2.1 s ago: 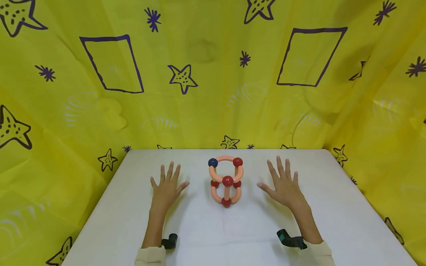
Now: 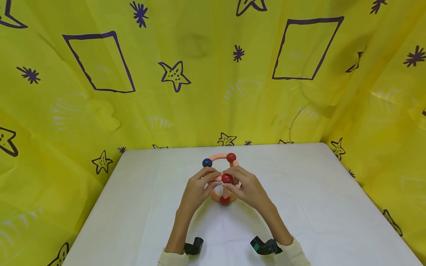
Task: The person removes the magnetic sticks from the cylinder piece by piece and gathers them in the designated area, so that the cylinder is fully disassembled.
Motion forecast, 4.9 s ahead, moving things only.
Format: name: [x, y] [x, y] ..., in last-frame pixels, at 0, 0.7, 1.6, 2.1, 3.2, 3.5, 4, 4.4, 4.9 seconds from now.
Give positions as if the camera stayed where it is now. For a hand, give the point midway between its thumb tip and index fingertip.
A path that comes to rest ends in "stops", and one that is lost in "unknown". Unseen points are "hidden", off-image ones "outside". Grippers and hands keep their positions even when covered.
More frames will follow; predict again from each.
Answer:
left hand: [223, 180] [223, 181] [221, 182] [219, 182] [217, 182] [215, 182] [204, 179] [211, 180] [212, 178]
right hand: [227, 181] [226, 183] [227, 183] [227, 183] [229, 182] [229, 181] [241, 189] [231, 200] [225, 201]

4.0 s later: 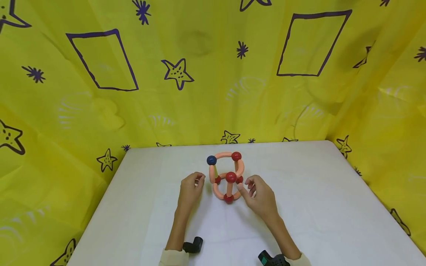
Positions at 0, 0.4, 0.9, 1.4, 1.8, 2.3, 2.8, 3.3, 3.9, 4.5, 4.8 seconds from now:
blue magnetic ball: [211, 160] [211, 160] [211, 160] [211, 160] [207, 166] [209, 170] [210, 170] [214, 176] [218, 176] stops
left hand: [207, 178] [215, 178] [216, 176] [209, 169] [207, 165] [213, 169] [214, 169] [220, 176] [223, 177] [226, 176] [227, 176]
right hand: [245, 188] [234, 198] [229, 199] [230, 201] [232, 203] [232, 201] [231, 199] [236, 202] [240, 194] stops

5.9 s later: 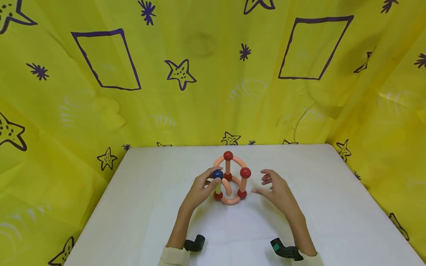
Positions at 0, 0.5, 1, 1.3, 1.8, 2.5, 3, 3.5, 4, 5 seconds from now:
curved peach magnetic stick: [228, 185] [228, 185] [226, 184] [225, 185] [225, 184] [226, 185] [227, 189] [241, 190] [255, 192] [274, 183]
right hand: [260, 181] [243, 184] [225, 185] [225, 183] [224, 183] [224, 184] [226, 188] [237, 188] [250, 187] [277, 180]

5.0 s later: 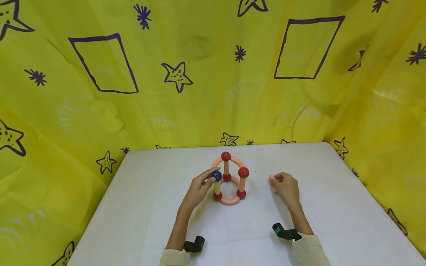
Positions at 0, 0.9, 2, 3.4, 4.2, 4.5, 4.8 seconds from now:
magnetic stick-and-ball cylinder: [229, 180] [229, 180] [229, 180] [229, 180] [227, 189] stops
curved peach magnetic stick: [216, 162] [216, 162] [216, 162] [216, 162] [216, 162] [216, 162] [215, 184]
blue magnetic ball: [216, 175] [217, 176] [217, 176] [223, 188] stops
left hand: [221, 174] [220, 175] [221, 174] [215, 170] [212, 167] [214, 169] [223, 183]
right hand: [275, 179] [275, 179] [278, 175] [241, 192] [240, 192] [239, 190] [237, 188]

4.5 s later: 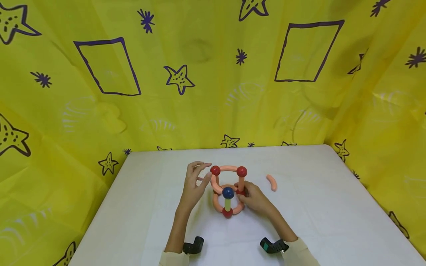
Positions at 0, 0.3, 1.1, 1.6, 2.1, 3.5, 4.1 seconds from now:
blue magnetic ball: [228, 193] [228, 193] [228, 193] [230, 185] stops
left hand: [215, 170] [223, 184] [227, 193] [227, 192] [226, 192] [226, 194] [222, 194]
right hand: [240, 191] [238, 190] [250, 192] [232, 192] stops

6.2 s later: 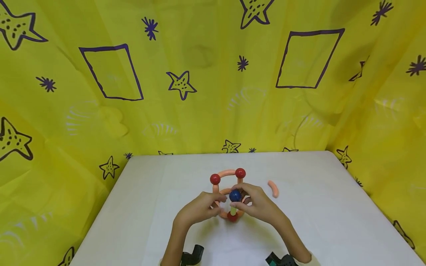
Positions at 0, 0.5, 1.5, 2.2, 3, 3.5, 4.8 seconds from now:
blue magnetic ball: [235, 196] [235, 196] [234, 196] [238, 190] [260, 165] [252, 161] [251, 160]
left hand: [228, 208] [238, 211] [239, 214] stops
right hand: [235, 200] [234, 201] [234, 200] [239, 193] [261, 165] [255, 160] [254, 160]

